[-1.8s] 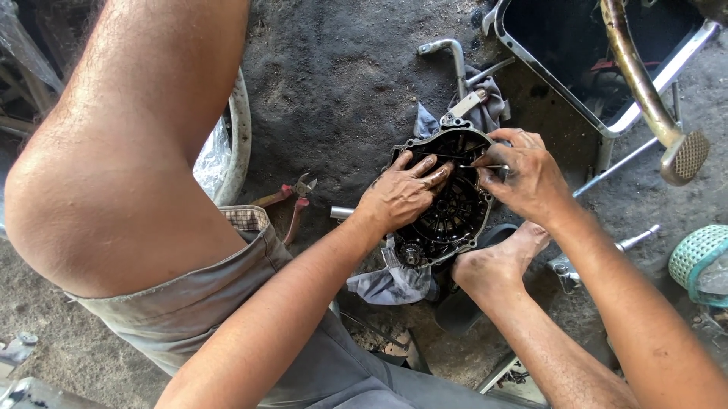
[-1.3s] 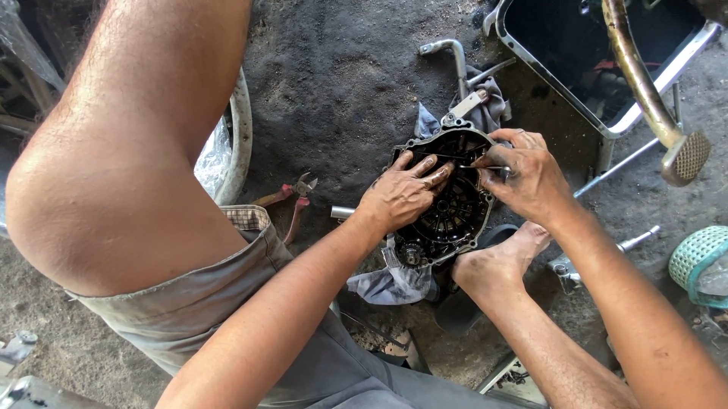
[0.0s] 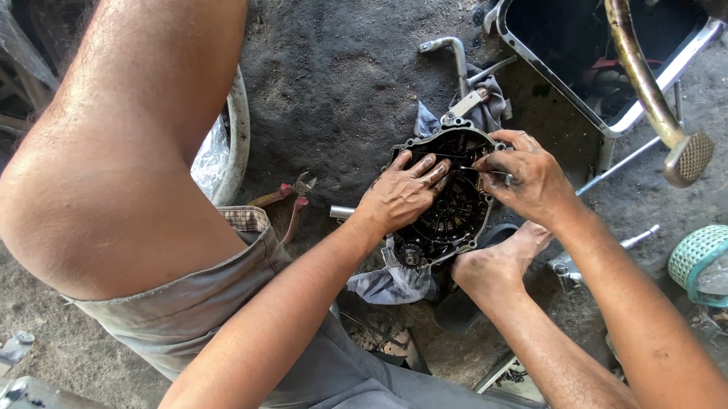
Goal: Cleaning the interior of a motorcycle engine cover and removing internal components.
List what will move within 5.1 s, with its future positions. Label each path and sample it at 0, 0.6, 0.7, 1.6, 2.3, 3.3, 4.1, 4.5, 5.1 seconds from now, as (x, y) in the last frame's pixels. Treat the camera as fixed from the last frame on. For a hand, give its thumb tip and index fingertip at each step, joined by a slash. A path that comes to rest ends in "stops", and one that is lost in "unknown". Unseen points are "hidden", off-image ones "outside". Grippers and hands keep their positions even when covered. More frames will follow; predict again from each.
left hand: (421, 194)/(444, 179) (419, 193)/(440, 180) (420, 196)/(442, 180) (422, 196)/(444, 181) (433, 157)/(459, 81) (463, 116)/(497, 61) (466, 120)/(502, 68) (448, 120)/(478, 58) (473, 112)/(495, 56)
right hand: (486, 175)/(488, 172) (485, 175)/(488, 174) (484, 174)/(486, 175) (475, 171)/(475, 169) (476, 181)/(481, 174) (475, 180)/(478, 170) (476, 176)/(481, 167) (479, 174)/(473, 147) (482, 178)/(479, 159)

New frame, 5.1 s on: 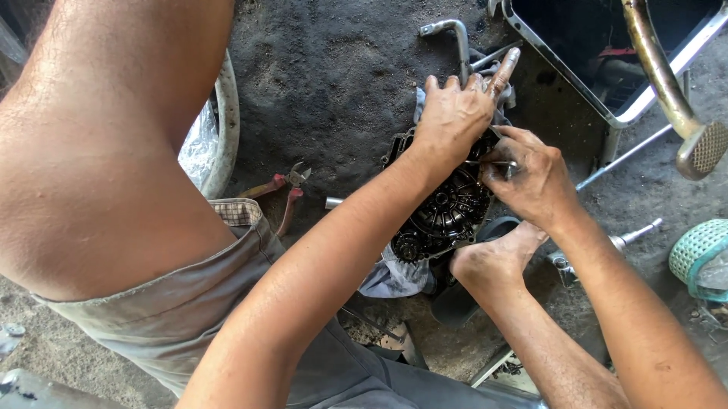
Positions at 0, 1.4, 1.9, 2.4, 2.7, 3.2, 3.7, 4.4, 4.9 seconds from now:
slim metal wrench: (490, 162) (491, 166) (494, 165) (489, 165) (485, 165) (492, 163) (535, 143) (555, 157) hidden
left hand: (483, 106)/(509, 47) (448, 115)/(465, 88) (453, 117)/(471, 81) (449, 138)/(460, 90) (449, 151)/(456, 95) (444, 144)/(466, 73) (447, 158)/(445, 164) (449, 154)/(449, 143) (447, 170)/(443, 159)
right hand: (492, 176)/(490, 156) (486, 171)/(495, 170) (484, 170)/(496, 170) (480, 170)/(491, 170) (477, 168)/(489, 170) (487, 164)/(493, 167) (524, 145)/(528, 143) (547, 155)/(545, 153) (509, 195)/(512, 186)

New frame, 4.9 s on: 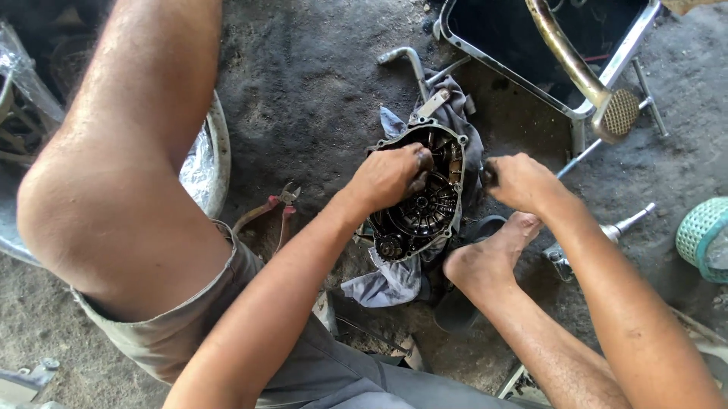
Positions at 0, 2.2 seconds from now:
black oily motorcycle engine cover: (416, 191) (446, 356)
left hand: (424, 173)/(419, 164) (331, 224)/(336, 206)
right hand: (490, 189)/(494, 181) (590, 378)/(557, 352)

